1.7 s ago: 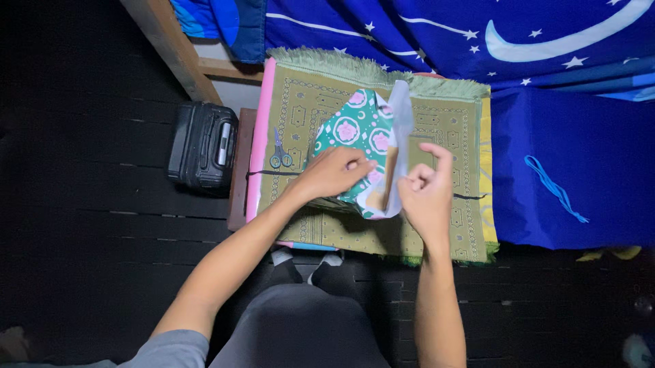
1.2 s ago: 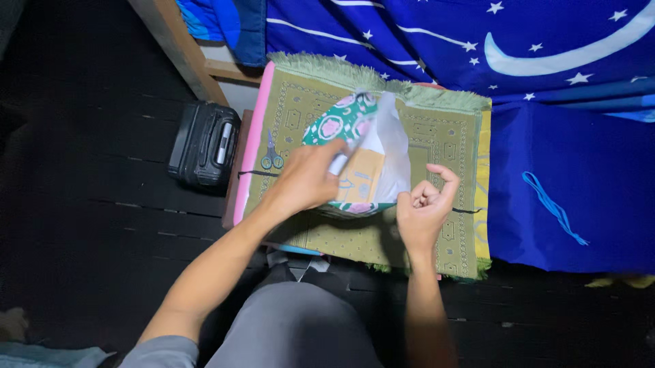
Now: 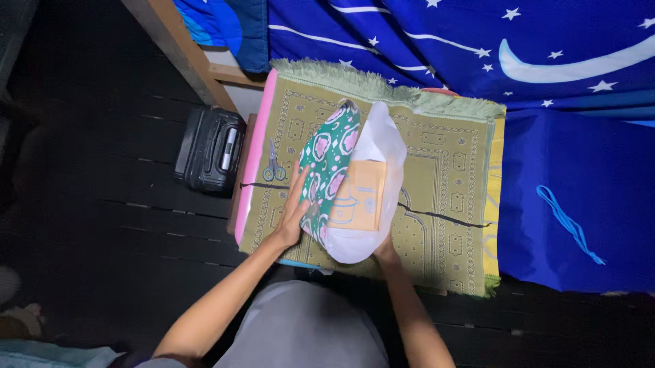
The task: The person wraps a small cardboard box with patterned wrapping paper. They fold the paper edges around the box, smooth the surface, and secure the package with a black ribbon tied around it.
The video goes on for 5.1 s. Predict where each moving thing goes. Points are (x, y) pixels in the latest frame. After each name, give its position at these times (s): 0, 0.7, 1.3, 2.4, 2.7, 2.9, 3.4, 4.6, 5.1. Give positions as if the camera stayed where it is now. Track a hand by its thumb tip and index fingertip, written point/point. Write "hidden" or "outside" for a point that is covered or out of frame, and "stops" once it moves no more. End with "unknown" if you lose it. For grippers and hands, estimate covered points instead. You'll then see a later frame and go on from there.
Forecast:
green patterned wrapping paper: (346, 179) (343, 182) (345, 186) (346, 200) (343, 206) (342, 208) (342, 197) (338, 205) (337, 207)
small cardboard box: (356, 196) (358, 197) (365, 200) (350, 205) (346, 207) (345, 207) (353, 206) (348, 210) (339, 211)
left hand: (305, 200)/(306, 166) (313, 208)/(326, 174) (314, 153)/(318, 132) (324, 156)/(337, 133) (331, 161)/(344, 147) (326, 154)/(342, 142) (346, 117)/(333, 133) (353, 132)/(361, 128) (350, 142)/(363, 138)
right hand: (376, 218)/(364, 200) (391, 214)/(390, 172) (410, 191)/(402, 163) (389, 165)/(374, 155) (384, 165)/(369, 155) (380, 171)/(367, 163) (386, 158)/(370, 154) (378, 171)/(365, 164) (368, 165)/(368, 160)

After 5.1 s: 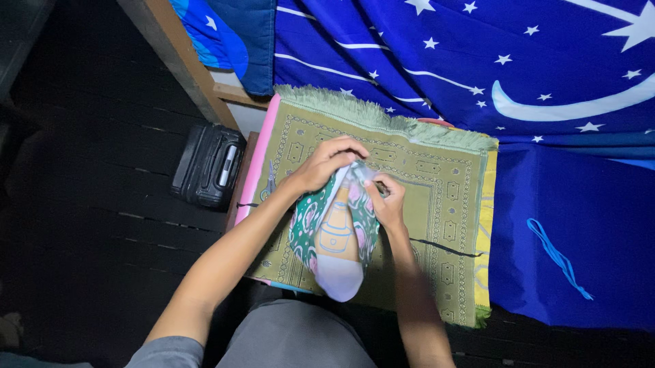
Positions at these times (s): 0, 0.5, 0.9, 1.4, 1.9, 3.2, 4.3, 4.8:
small cardboard box: (338, 227) (336, 229) (332, 233) (336, 230) (352, 231) (353, 243) hidden hidden
left hand: (351, 161)/(364, 157) (340, 154)/(348, 159) (343, 165)/(349, 157) (338, 173)/(351, 166) (337, 198)/(349, 177) (336, 209)/(343, 180) (326, 264)/(346, 236) (342, 256)/(360, 226)
right hand: (367, 182)/(367, 178) (369, 184)/(376, 191) (366, 183)/(371, 187) (372, 189)/(369, 187) (380, 196)/(374, 192) (362, 205)/(371, 184) (372, 201)/(371, 190) (378, 203)/(373, 189)

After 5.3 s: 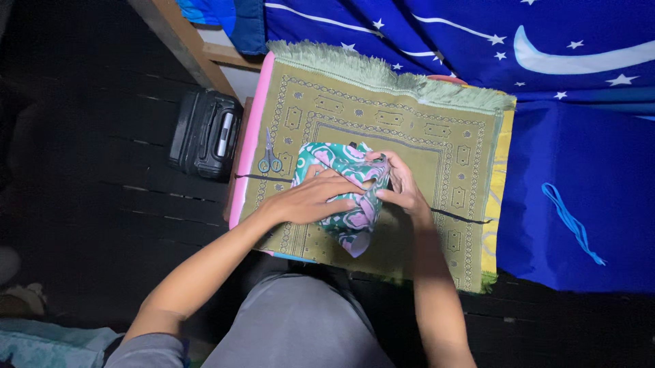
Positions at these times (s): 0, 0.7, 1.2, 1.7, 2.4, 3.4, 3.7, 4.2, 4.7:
green patterned wrapping paper: (344, 194) (342, 190) (344, 188) (340, 194) (339, 201) (334, 211) (334, 213) (338, 209) (338, 203)
left hand: (351, 204)/(362, 195) (340, 197)/(358, 187) (337, 185)/(339, 175) (344, 180)/(359, 155) (325, 179)/(345, 160) (332, 193)/(347, 168) (327, 185)/(343, 179) (331, 193)/(352, 182) (325, 196)/(351, 191)
right hand: (379, 192)/(371, 154) (361, 192)/(377, 149) (359, 189)/(387, 140) (360, 189)/(384, 149) (361, 197)/(381, 151) (354, 207)/(368, 189) (357, 206)/(371, 191) (359, 200)/(367, 180) (359, 196)/(368, 190)

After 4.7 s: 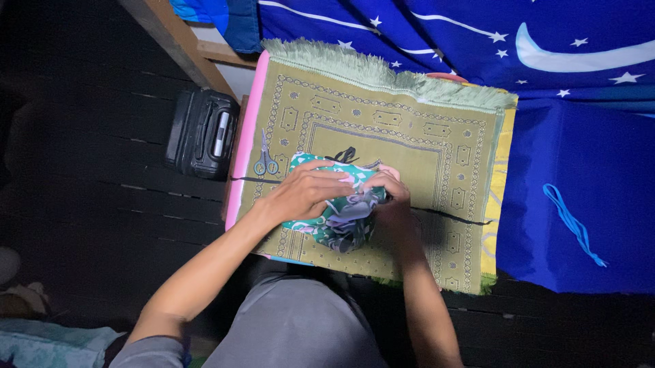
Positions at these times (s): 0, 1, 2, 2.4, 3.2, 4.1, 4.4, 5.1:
left hand: (323, 196)/(349, 191) (316, 206)/(344, 193) (320, 185)/(339, 182) (323, 188)/(330, 180) (321, 193)/(346, 186) (318, 177)/(330, 148) (313, 174)/(318, 143) (316, 174)/(321, 155)
right hand: (358, 195)/(367, 189) (352, 207)/(360, 203) (350, 197)/(372, 166) (356, 205)/(358, 187) (350, 204)/(350, 175) (382, 192)/(379, 155) (383, 189)/(376, 161) (372, 179)/(352, 159)

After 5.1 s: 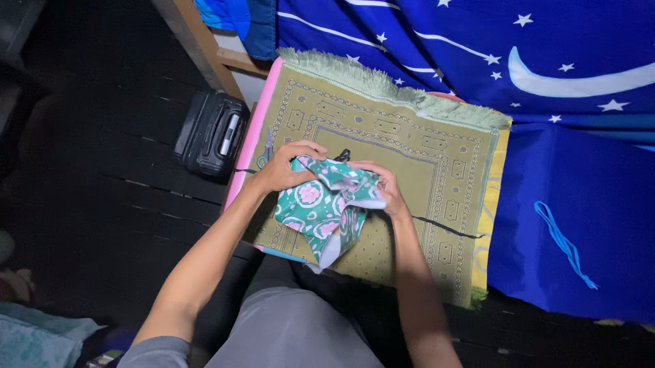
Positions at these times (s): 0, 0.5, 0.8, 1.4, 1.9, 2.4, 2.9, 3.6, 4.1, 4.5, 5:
green patterned wrapping paper: (327, 204) (331, 198) (327, 196) (331, 191) (333, 203) (329, 206) (324, 212) (328, 216) (332, 214) (333, 208) (334, 206)
small cardboard box: (356, 187) (354, 183) (350, 185) (352, 191) (354, 196) (357, 201) hidden hidden hidden hidden hidden
left hand: (316, 177)/(322, 160) (316, 165)/(320, 140) (303, 159)/(310, 135) (318, 179)/(317, 142) (316, 186)/(319, 153) (316, 184)/(324, 156) (310, 190)/(326, 166) (321, 196)/(333, 173) (315, 197)/(338, 190) (310, 205)/(340, 193) (306, 218)/(328, 202)
right hand: (369, 186)/(352, 165) (384, 189)/(369, 151) (385, 178)/(377, 155) (365, 181)/(381, 160) (390, 183)/(384, 171) (387, 180)/(368, 178) (374, 182)/(356, 171) (373, 181)/(351, 179) (376, 173)/(353, 175) (372, 171)/(353, 171) (371, 170)/(355, 169)

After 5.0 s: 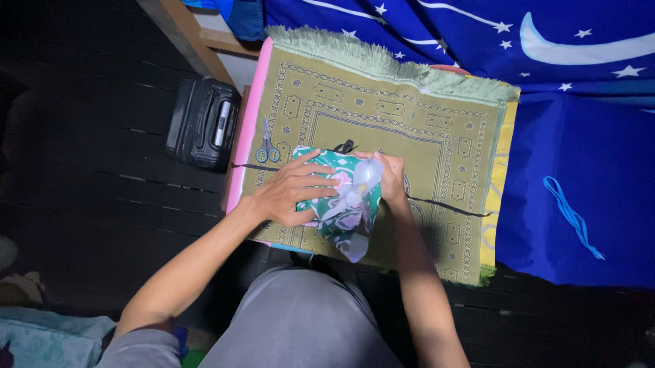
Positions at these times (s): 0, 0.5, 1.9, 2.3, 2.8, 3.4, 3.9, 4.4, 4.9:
green patterned wrapping paper: (341, 196) (340, 194) (336, 185) (339, 185) stops
left hand: (312, 211)/(334, 193) (310, 233)/(333, 190) (316, 227)/(333, 174) (318, 219)/(331, 179) (318, 207)/(321, 177) (328, 202)/(334, 193) (313, 197)/(331, 168) (341, 136)/(337, 127) (339, 128)/(348, 112)
right hand: (377, 155)/(360, 155) (379, 150)/(368, 160) (338, 199)/(338, 172) (369, 195)/(357, 182) (339, 237)/(358, 178) (380, 204)/(377, 169) (379, 202)/(375, 169) (390, 200)/(405, 160) (394, 182)/(406, 142)

